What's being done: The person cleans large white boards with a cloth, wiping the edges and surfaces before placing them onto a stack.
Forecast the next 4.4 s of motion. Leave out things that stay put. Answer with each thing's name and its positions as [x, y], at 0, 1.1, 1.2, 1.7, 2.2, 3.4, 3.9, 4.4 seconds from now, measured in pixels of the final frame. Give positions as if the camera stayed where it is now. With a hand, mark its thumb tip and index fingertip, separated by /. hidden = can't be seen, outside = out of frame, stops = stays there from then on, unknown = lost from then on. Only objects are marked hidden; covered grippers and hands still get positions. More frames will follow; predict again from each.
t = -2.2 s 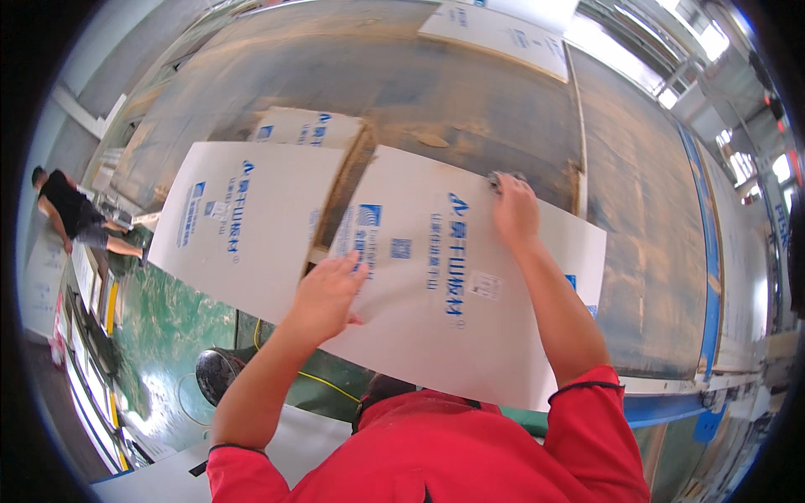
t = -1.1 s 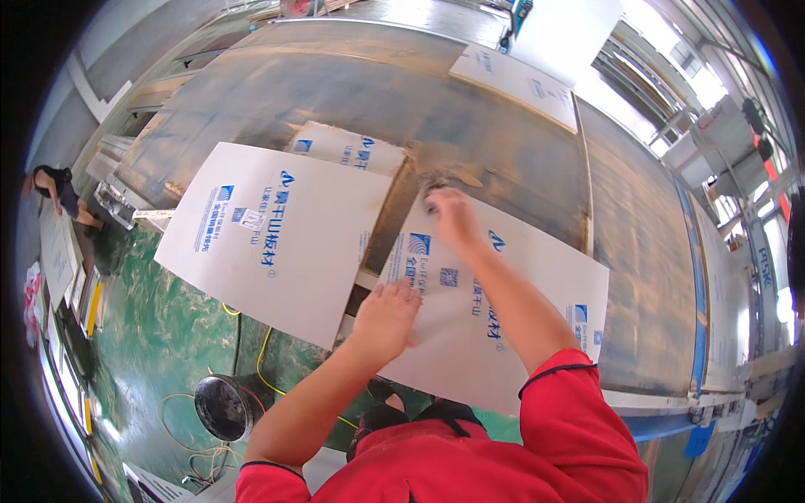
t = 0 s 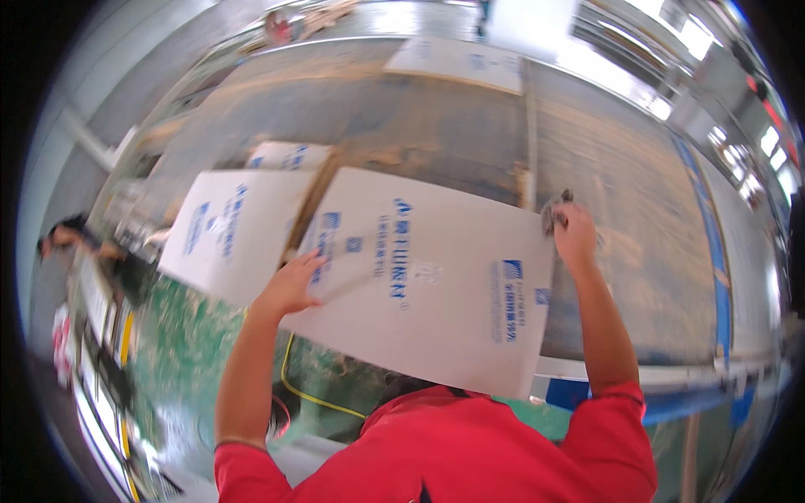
dirty gray cloth: [555, 213] [491, 345] [485, 343] [438, 316] [244, 261] [204, 243] [204, 225] [200, 216]
white board with blue print: [421, 274] [356, 296] [346, 295] [288, 276] [179, 247] [167, 230] [167, 231] [157, 238]
left hand: [319, 306]/[322, 262] [281, 276]/[265, 274] [273, 275]/[260, 273] [220, 260]/[213, 259] [151, 246]/[148, 251] [147, 226]/[143, 237] [142, 238]/[147, 257] [130, 255]/[139, 274]
right hand: [560, 227]/[558, 221] [507, 327]/[508, 325] [502, 325]/[504, 325] [450, 296]/[449, 295] [247, 243]/[246, 240] [206, 229]/[208, 223] [207, 208]/[208, 205] [200, 200]/[202, 197]

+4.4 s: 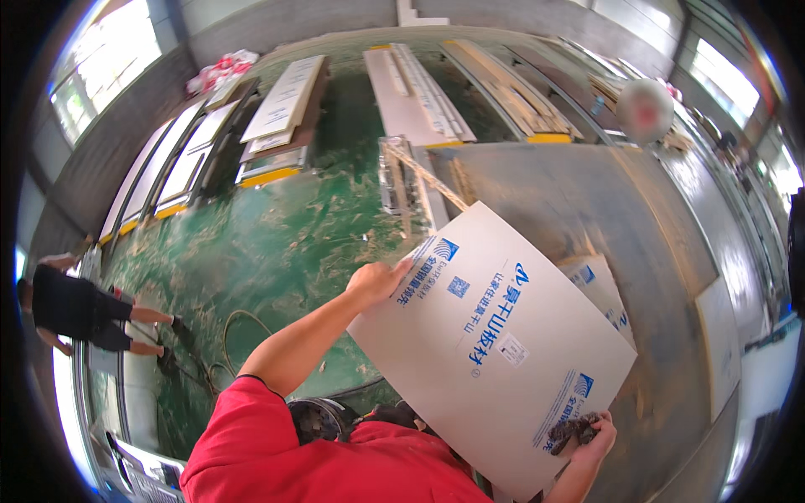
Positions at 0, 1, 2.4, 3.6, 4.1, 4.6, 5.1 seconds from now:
dirty gray cloth: [574, 431] [293, 190] [203, 129] [191, 143] [195, 146] stops
white board with blue print: [493, 342] [244, 225] [184, 157] [185, 164] [190, 166] stops
left hand: [408, 259]/[391, 289] [186, 245]/[199, 265] [155, 176]/[159, 185] [169, 179]/[175, 181] [176, 180]/[181, 183] stops
right hand: [598, 425]/[599, 416] [297, 173]/[296, 171] [204, 124]/[204, 125] [190, 142]/[189, 143] [194, 145]/[193, 145] stops

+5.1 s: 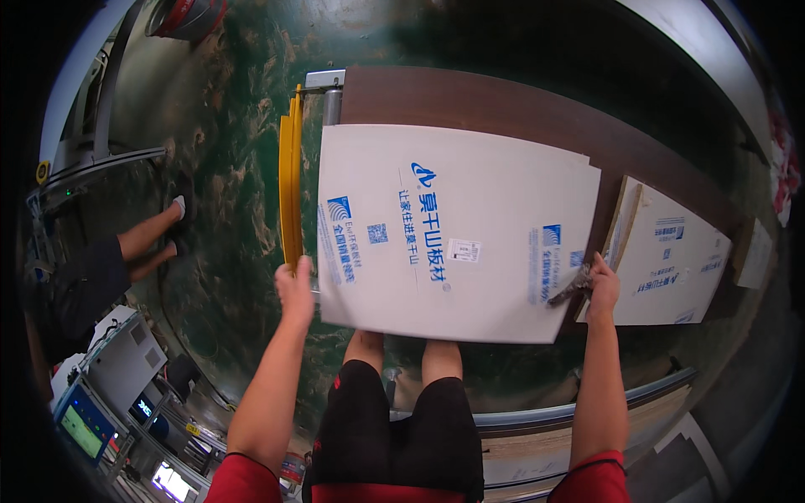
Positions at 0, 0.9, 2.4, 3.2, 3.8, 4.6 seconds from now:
dirty gray cloth: [572, 287] hidden hidden [255, 487] outside outside
white board with blue print: [453, 236] [447, 276] hidden hidden hidden hidden
left hand: [300, 260]/[287, 266] [279, 465]/[283, 461] [306, 488]/[310, 484] [327, 495]/[330, 492] outside outside
right hand: [594, 277]/[592, 268] [509, 416]/[506, 413] [210, 408]/[213, 411] [251, 487]/[252, 486] outside outside

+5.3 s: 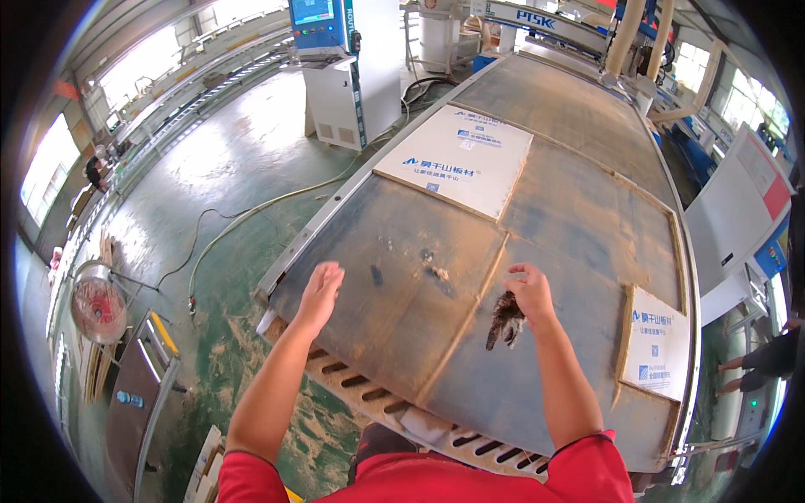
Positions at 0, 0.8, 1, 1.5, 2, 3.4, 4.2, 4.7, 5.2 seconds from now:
dirty gray cloth: [506, 319] [478, 232] [487, 237] [502, 344] [477, 465] [367, 415] [347, 400] [331, 405] [518, 394]
white board with blue print and frayed edge: [458, 157] [461, 154] [468, 158] [466, 215] [447, 300] [438, 309] stops
left hand: [340, 272]/[340, 268] [391, 150]/[381, 150] [393, 156]/[387, 159] [365, 238]/[361, 234] [316, 348]/[319, 348] [367, 394]/[373, 397] [336, 404]/[353, 397] [327, 404]/[340, 391] [386, 391]/[391, 365]
right hand: [509, 283]/[513, 272] [484, 206]/[496, 198] [494, 212]/[504, 206] [509, 312]/[517, 303] [492, 440]/[505, 421] [360, 428]/[377, 416] [344, 414]/[359, 398] [334, 417]/[344, 404] [512, 397]/[519, 390]

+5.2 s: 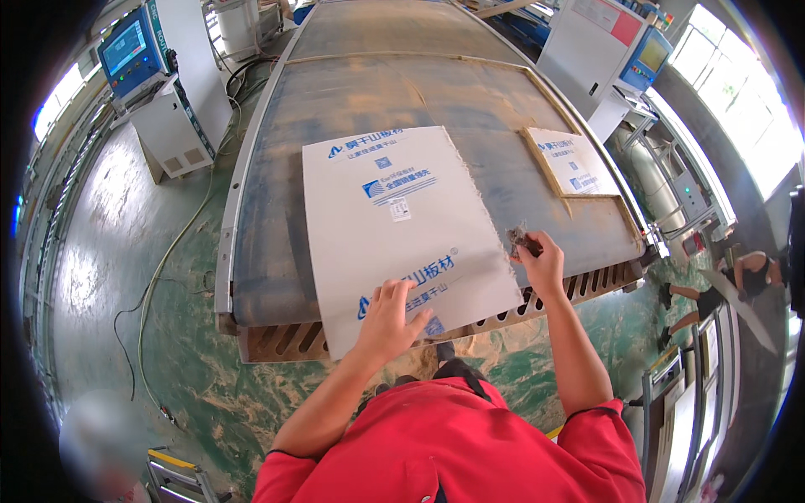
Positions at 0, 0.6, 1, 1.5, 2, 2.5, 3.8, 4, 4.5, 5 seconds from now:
dirty gray cloth: [521, 243] [467, 125] [458, 126] [461, 119] [461, 133] [478, 162] [511, 236] [535, 289] [519, 247] [551, 253]
left hand: [425, 312]/[411, 286] [451, 229]/[416, 188] [453, 229]/[420, 188] [452, 231]/[419, 189] [455, 238]/[420, 197] unknown
right hand: [518, 248]/[519, 240] [472, 127]/[467, 121] [466, 127]/[457, 125] [467, 122]/[459, 120] [467, 133]/[458, 132] [486, 162]/[477, 162] [525, 245]/[516, 242] [549, 291]/[540, 289] [528, 255]/[519, 248] [554, 261]/[549, 254]

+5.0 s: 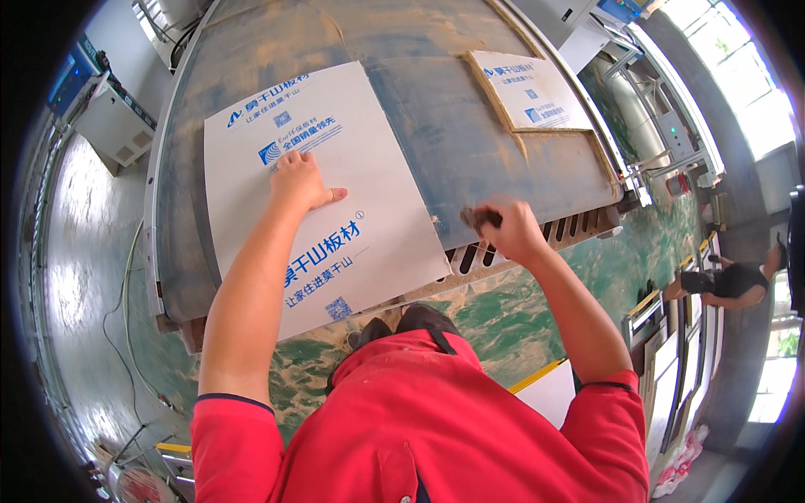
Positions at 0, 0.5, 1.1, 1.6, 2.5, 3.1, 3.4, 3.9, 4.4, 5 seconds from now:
dirty gray cloth: [479, 219] [484, 285] [463, 255] [460, 248] [465, 281] [474, 286] [481, 275] [458, 249] [440, 236] [426, 278]
white board with blue print and frayed edge: [317, 195] [322, 197] [324, 194] [322, 193] [318, 194] [321, 196] [319, 192] [321, 193] [311, 190] [281, 202]
left hand: [343, 195]/[301, 157] [346, 193]/[304, 156] [345, 193]/[302, 156] [344, 193]/[302, 155] [343, 193]/[302, 158] [343, 192]/[303, 156] [339, 188]/[300, 153] [342, 189]/[301, 152] [335, 192]/[296, 156] [238, 371]/[253, 361]
right hand: [482, 229]/[476, 219] [489, 279]/[487, 279] [443, 229]/[450, 232] [444, 213]/[451, 219] [447, 257]/[457, 261] [453, 262]/[461, 266] [463, 248]/[471, 255] [442, 219]/[454, 225] [423, 218]/[436, 213] [408, 244]/[404, 237]

